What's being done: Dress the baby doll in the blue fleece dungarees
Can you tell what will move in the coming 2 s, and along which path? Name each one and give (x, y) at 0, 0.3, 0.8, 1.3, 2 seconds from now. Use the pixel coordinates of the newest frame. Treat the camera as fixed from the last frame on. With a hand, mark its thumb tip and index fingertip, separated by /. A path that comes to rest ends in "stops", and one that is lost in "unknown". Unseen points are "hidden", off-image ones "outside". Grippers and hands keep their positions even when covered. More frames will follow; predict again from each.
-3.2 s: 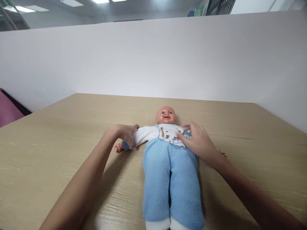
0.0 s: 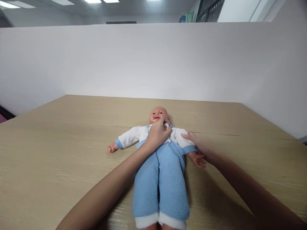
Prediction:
left hand: (169, 127)/(170, 125) (171, 128)/(170, 126) (154, 132)/(154, 128) (139, 142)/(140, 146) (139, 138)/(138, 141)
right hand: (182, 137)/(181, 132) (196, 144)/(195, 138) (195, 147)/(195, 137) (179, 147)/(181, 152) (186, 149)/(186, 144)

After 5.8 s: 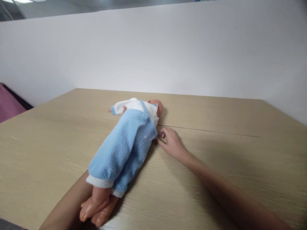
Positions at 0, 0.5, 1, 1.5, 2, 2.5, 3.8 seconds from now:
baby doll in white top: (137, 131) (146, 136) (156, 141) (168, 147) (167, 144) stops
blue fleece dungarees: (129, 146) (139, 150) (151, 155) (165, 161) (165, 162) (165, 162) (165, 159)
right hand: (159, 139)/(160, 137) (192, 159)/(192, 154) (197, 162)/(196, 160) (223, 137)/(204, 133) (218, 142)/(211, 136) (219, 143)/(213, 139) unknown

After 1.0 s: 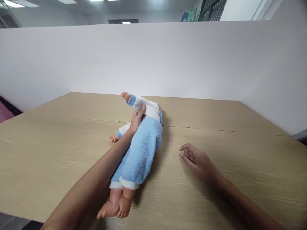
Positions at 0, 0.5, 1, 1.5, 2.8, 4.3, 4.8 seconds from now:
baby doll in white top: (147, 138) (158, 142) (157, 140) (158, 140) (157, 139) outside outside
blue fleece dungarees: (143, 151) (156, 155) (155, 155) (155, 155) (155, 152) outside outside
right hand: (182, 154)/(182, 152) (202, 131)/(189, 129) (199, 136)/(194, 131) (199, 136)/(195, 133) unknown

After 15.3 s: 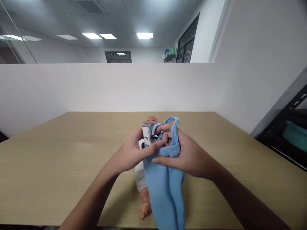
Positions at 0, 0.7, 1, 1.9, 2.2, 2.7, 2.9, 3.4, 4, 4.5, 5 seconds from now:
blue fleece dungarees: (164, 174) (160, 139) (162, 136) (164, 145) (166, 139) (160, 135) (161, 139) (162, 140) (155, 147) (160, 149) (164, 145)
left hand: (162, 141)/(160, 126) (154, 110)/(154, 106) (148, 109)/(155, 105) (151, 116)/(154, 113) (152, 136)/(163, 118) (153, 121)/(151, 120) (152, 140)/(155, 124) (147, 116)/(148, 122) (154, 123)/(150, 129) (150, 130)/(155, 125) (150, 133)/(148, 135)
right hand: (154, 159)/(157, 137) (170, 117)/(165, 120) (177, 105)/(172, 111) (160, 142)/(163, 138) (170, 122)/(171, 121) (170, 137)/(166, 127) (171, 129)/(174, 132) (171, 131)/(165, 128) (160, 161)/(149, 149) unknown

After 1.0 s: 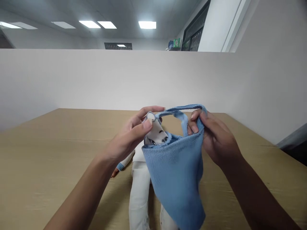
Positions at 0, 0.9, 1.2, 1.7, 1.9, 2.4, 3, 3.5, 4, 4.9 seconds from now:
blue fleece dungarees: (175, 165) (177, 180) (184, 176) (169, 158) (172, 167) (172, 164) (162, 178) (170, 185) (177, 177) (165, 215)
left hand: (153, 120)/(164, 110) (157, 129)/(162, 124) (161, 179)/(177, 133) (161, 138)/(156, 134) (159, 175)/(163, 140) (150, 125)/(150, 133) (161, 139)/(154, 146) (154, 150)/(162, 141) (155, 162)/(151, 160) (155, 225)/(152, 197)
right hand: (200, 111)/(192, 121) (169, 171)/(175, 164) (196, 148)/(196, 144) (188, 165)/(179, 145) (192, 154)/(195, 156) (189, 154)/(176, 144) (171, 205)/(152, 180) unknown

